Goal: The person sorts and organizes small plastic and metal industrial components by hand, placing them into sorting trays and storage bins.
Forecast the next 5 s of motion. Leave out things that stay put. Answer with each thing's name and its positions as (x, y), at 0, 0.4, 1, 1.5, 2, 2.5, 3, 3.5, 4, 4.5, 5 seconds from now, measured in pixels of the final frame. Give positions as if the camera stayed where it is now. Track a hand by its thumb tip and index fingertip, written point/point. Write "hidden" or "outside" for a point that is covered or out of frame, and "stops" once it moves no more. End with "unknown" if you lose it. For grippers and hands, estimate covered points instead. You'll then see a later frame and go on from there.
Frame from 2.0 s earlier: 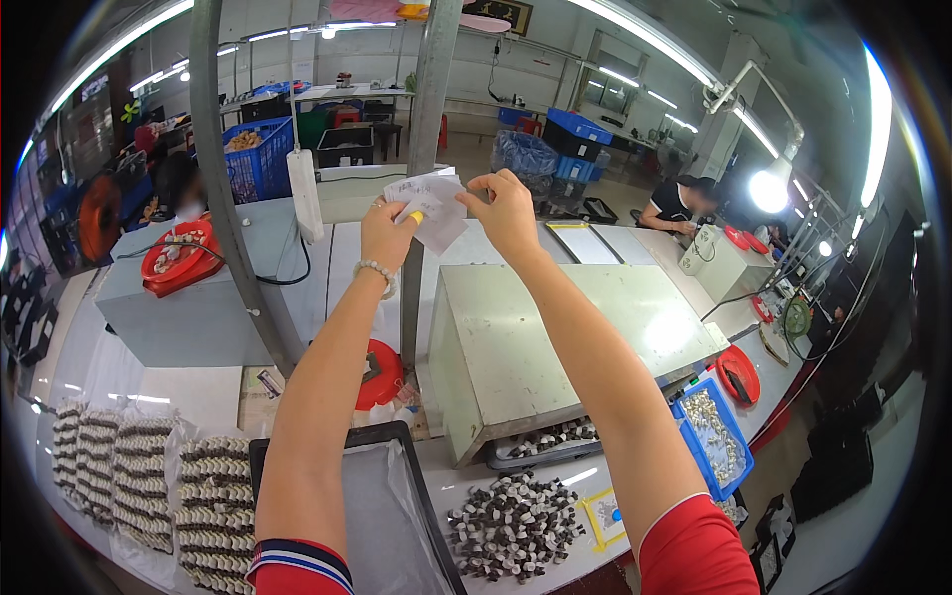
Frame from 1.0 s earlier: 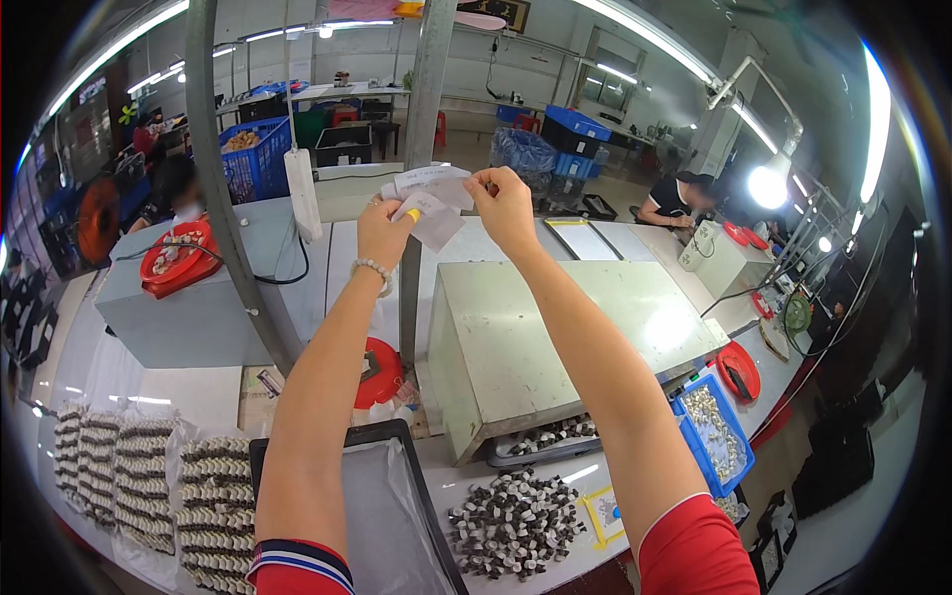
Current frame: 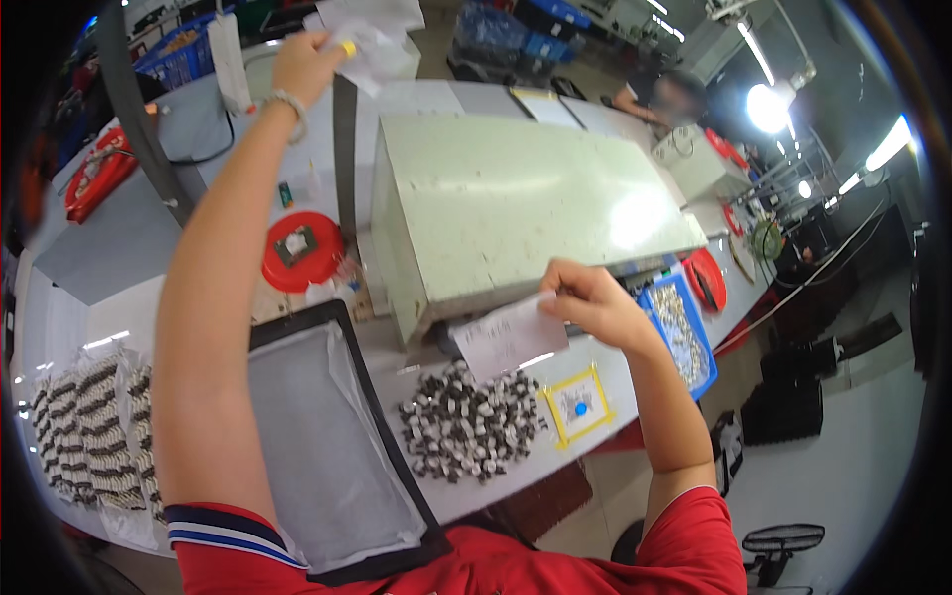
stack of white paper slips: (369, 39) (367, 30) (357, 45) (403, 121) (520, 446) (548, 529) (550, 522) (533, 518) (534, 525) stops
white handwritten paper slip: (509, 336) (508, 412) stops
left hand: (348, 54)/(333, 55) (342, 38)/(325, 41) (342, 60)/(336, 56) (363, 142)/(364, 135) (497, 465)/(493, 450) (539, 531)/(529, 510) (539, 532)/(524, 508) (563, 532)/(502, 484) (547, 528)/(510, 487) (541, 525)/(532, 499) (549, 535)/(537, 504)
right hand: (539, 308)/(545, 309) (522, 389)/(532, 380) (383, 17)/(419, 10) (420, 117)/(421, 122) (556, 472)/(539, 449) (565, 520)/(556, 509) (562, 522)/(558, 508) (552, 538)/(554, 515) (549, 555)/(547, 518) (567, 527)/(553, 515) (563, 520)/(552, 514)

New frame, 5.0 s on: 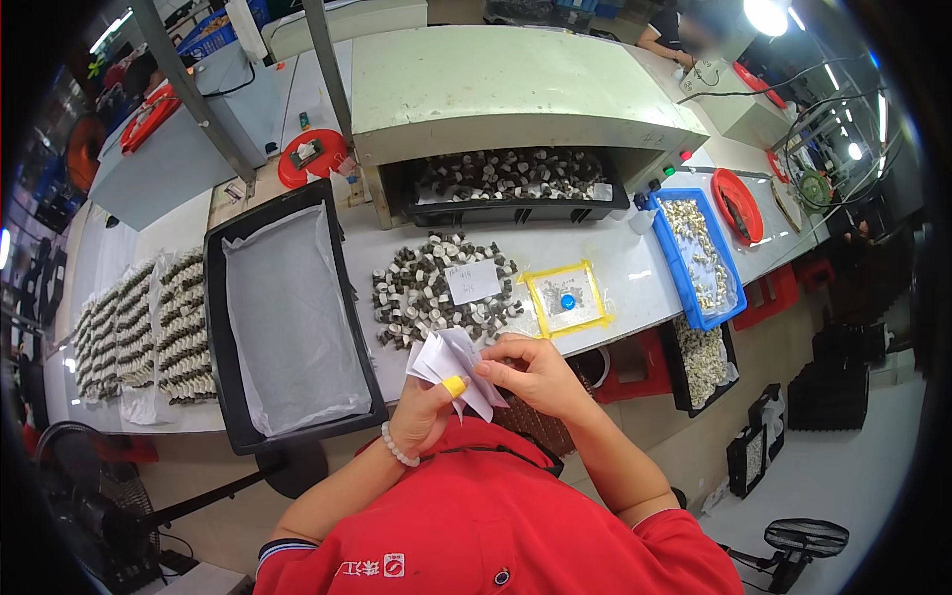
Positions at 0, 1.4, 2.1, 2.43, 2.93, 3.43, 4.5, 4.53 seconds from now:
left hand: (461, 381)/(461, 346) (452, 364)/(446, 331) (443, 358)/(442, 331) (441, 362)/(444, 334) (436, 355)/(446, 340) (437, 357)/(442, 333) stops

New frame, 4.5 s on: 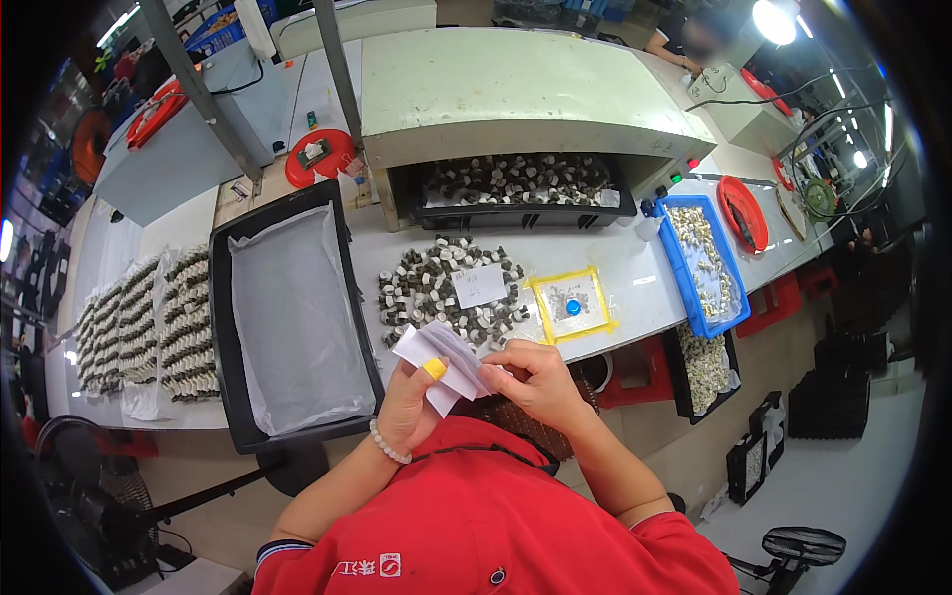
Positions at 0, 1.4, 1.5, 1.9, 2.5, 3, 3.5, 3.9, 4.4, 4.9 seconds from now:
stack of white paper slips: (445, 364) (451, 365) (451, 366) (455, 365) (450, 358) (472, 358) (461, 347) (464, 353) (469, 418) (461, 428)
left hand: (442, 364)/(445, 334) (449, 367)/(444, 335) (448, 366)/(441, 335) (447, 363)/(441, 333) (443, 350)/(440, 334) (428, 347)/(444, 338) (444, 351)/(450, 332) (461, 368)/(468, 351) (466, 422)/(477, 415) (474, 445)/(488, 438)
right hand: (486, 374)/(487, 366) (477, 389)/(487, 370) (471, 396)/(483, 369) (477, 395)/(484, 368) (474, 384)/(482, 373) (492, 368)/(487, 367) (495, 352)/(487, 336) (479, 354)/(473, 340) (470, 420)/(477, 377) (461, 451)/(467, 400)

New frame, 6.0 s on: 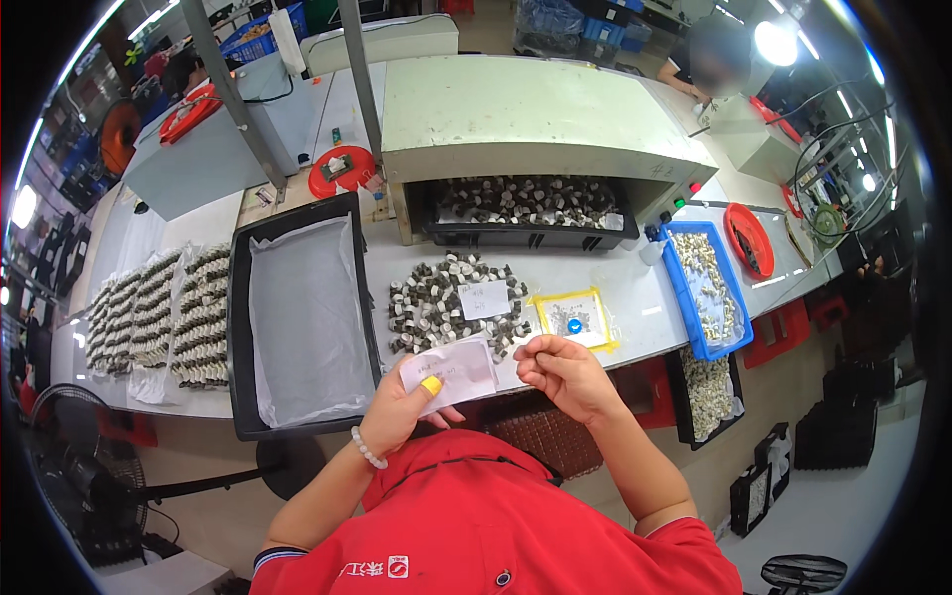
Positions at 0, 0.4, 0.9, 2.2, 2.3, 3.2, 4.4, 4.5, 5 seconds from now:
stack of white paper slips: (452, 372) (423, 323) (338, 93) (351, 24) (350, 25) (352, 15) (364, 15) stops
left hand: (440, 384)/(450, 367) (417, 330)/(422, 316) (342, 119)/(349, 104) (352, 32)/(352, 28) (351, 32)/(351, 28) (329, 74)/(325, 60) (360, 7)/(358, 7) stops
right hand: (539, 354)/(529, 348) (448, 348)/(433, 339) (362, 108)/(365, 103) (365, 26)/(369, 23) (365, 26)/(369, 24) (502, 248)/(503, 244) (548, 343)/(546, 343) (549, 344)/(547, 344) (553, 350)/(549, 350)

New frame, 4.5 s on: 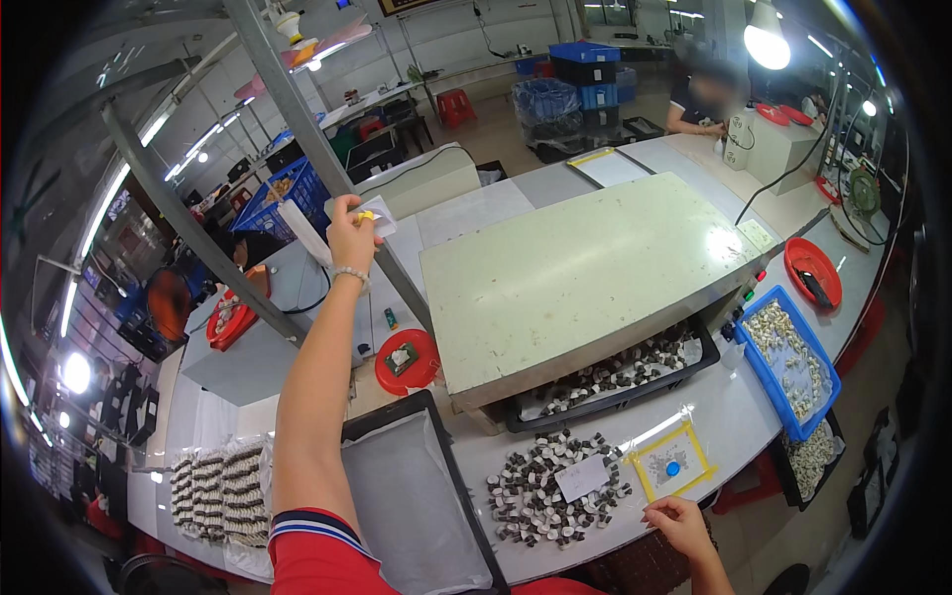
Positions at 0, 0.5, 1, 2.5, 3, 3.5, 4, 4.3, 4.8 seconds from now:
stack of white paper slips: (375, 219) (379, 219) (378, 217) (379, 217) (377, 220) (378, 244) stops
left hand: (367, 213)/(365, 209) (372, 213)/(367, 209) (371, 213)/(369, 205) (370, 209)/(368, 204) (369, 211)/(368, 203) (416, 370)/(413, 352) unknown
right hand: (649, 514)/(647, 512) (653, 516)/(650, 515) (654, 517)/(650, 516) (651, 518)/(648, 517) (653, 520)/(650, 518) (662, 540)/(658, 539) (619, 584)/(620, 580) (627, 594)/(629, 589) outside

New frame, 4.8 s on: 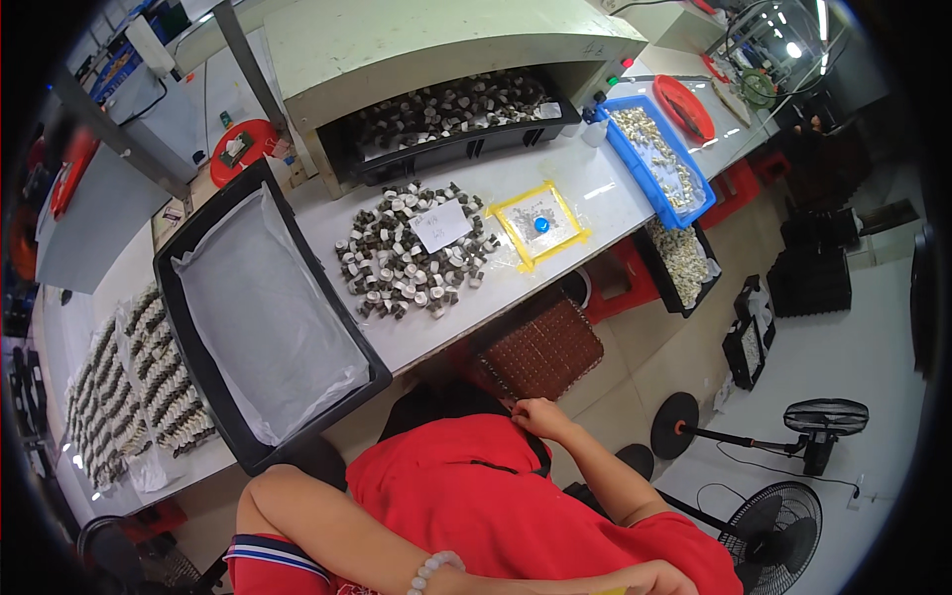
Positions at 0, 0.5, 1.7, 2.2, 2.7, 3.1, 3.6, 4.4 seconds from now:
white handwritten paper slip: (440, 226) (440, 226) (440, 226) (440, 226) (440, 226) (440, 226) (440, 239) (483, 459)
stool with brown woven seat: (541, 353) (541, 353) (555, 351) (567, 364) hidden hidden hidden hidden
right hand: (517, 416)/(518, 412) (569, 428)/(570, 428) (548, 381)/(554, 362) (576, 380)/(583, 363) (561, 326)/(556, 308) (571, 300)/(556, 290) (555, 290)/(540, 288) (521, 382)/(511, 389)

